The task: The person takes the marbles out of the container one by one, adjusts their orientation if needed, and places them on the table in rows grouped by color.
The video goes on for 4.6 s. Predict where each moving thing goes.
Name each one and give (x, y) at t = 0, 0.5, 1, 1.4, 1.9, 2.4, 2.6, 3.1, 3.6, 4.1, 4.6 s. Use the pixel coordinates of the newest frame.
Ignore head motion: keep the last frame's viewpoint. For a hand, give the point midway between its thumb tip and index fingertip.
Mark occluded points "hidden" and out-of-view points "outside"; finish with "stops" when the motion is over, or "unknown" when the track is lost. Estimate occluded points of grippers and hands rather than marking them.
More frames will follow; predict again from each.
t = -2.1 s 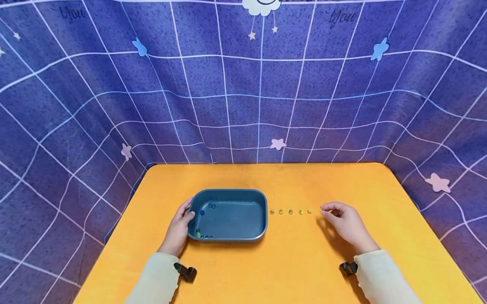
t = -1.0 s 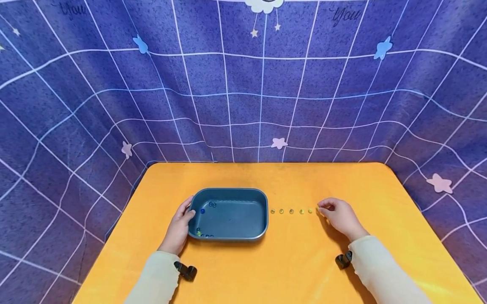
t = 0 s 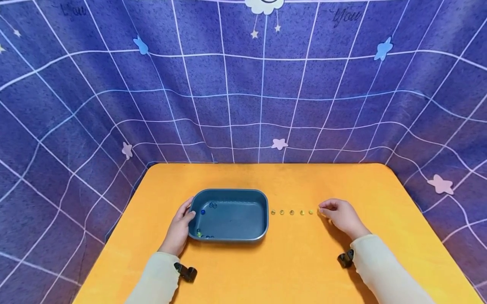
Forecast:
right hand: (314, 208) (315, 210) (314, 211) (314, 211) (314, 205) (284, 203) (265, 204) (220, 215) (199, 221) (197, 227) (195, 229)

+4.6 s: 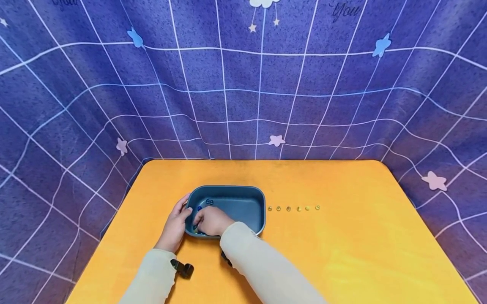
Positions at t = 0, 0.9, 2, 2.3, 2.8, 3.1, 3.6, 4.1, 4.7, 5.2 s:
blue glass marble: (195, 226) (192, 227) (207, 201) (218, 202) (238, 204) (251, 204) (269, 203) (269, 215) (269, 220) (269, 220)
right hand: (191, 226) (186, 228) (201, 202) (213, 204) (232, 206) (246, 205) (264, 204) (264, 217) (263, 221) (262, 222)

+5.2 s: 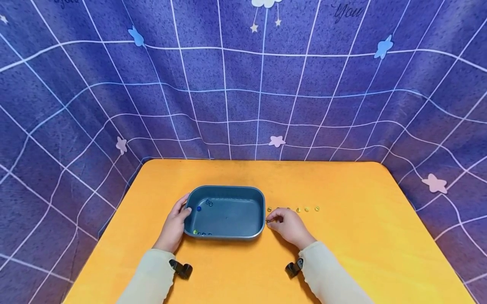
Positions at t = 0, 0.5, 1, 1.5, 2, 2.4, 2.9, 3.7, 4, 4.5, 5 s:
yellow-green glass marble: (196, 231) (196, 231) (196, 231) (196, 231) (196, 231) (196, 231) (196, 231) (196, 231) (197, 229) (209, 220) (245, 220)
right hand: (262, 223) (263, 221) (248, 211) (209, 220) (195, 223) (191, 229) (192, 232) (191, 232) (194, 229) (204, 221) (240, 222)

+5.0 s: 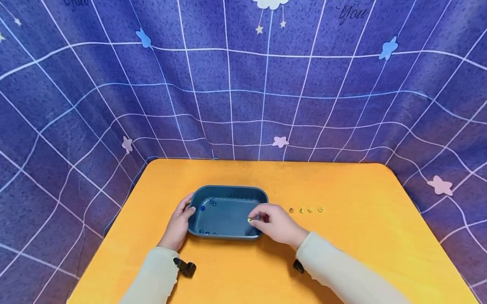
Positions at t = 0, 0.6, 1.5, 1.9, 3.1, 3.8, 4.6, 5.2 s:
yellow-green glass marble: (249, 220) (274, 221) (332, 209) (345, 208) (327, 208) stops
right hand: (244, 221) (270, 223) (327, 209) (340, 208) (322, 207) (324, 211) (318, 202) (277, 207)

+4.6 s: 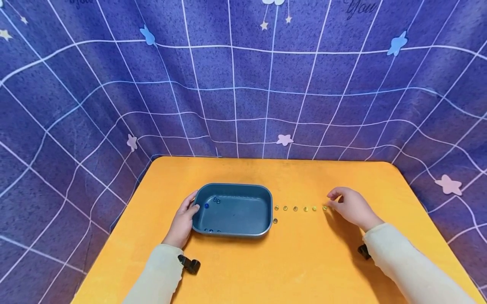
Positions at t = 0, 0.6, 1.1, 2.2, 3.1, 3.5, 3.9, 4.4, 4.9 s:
blue glass marble: (219, 231) (219, 231) (219, 231) (219, 231) (216, 230) (214, 230) (213, 230) (212, 226) (234, 211)
right hand: (323, 200) (281, 206) (251, 216) (214, 224) (209, 231) (210, 231) (209, 230) (207, 228) (229, 212)

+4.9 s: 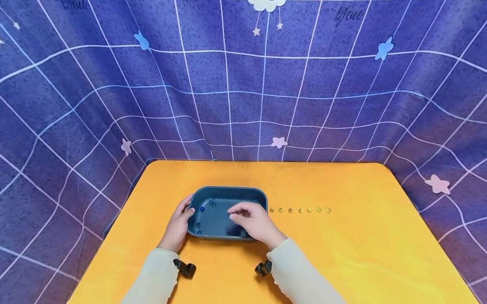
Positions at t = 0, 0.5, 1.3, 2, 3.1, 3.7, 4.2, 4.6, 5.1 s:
blue glass marble: (229, 214) (259, 214) (281, 217) (280, 220) (281, 221) stops
right hand: (224, 215) (254, 214) (276, 217) (274, 220) (275, 222) (275, 223) (276, 218) (256, 214) (224, 217)

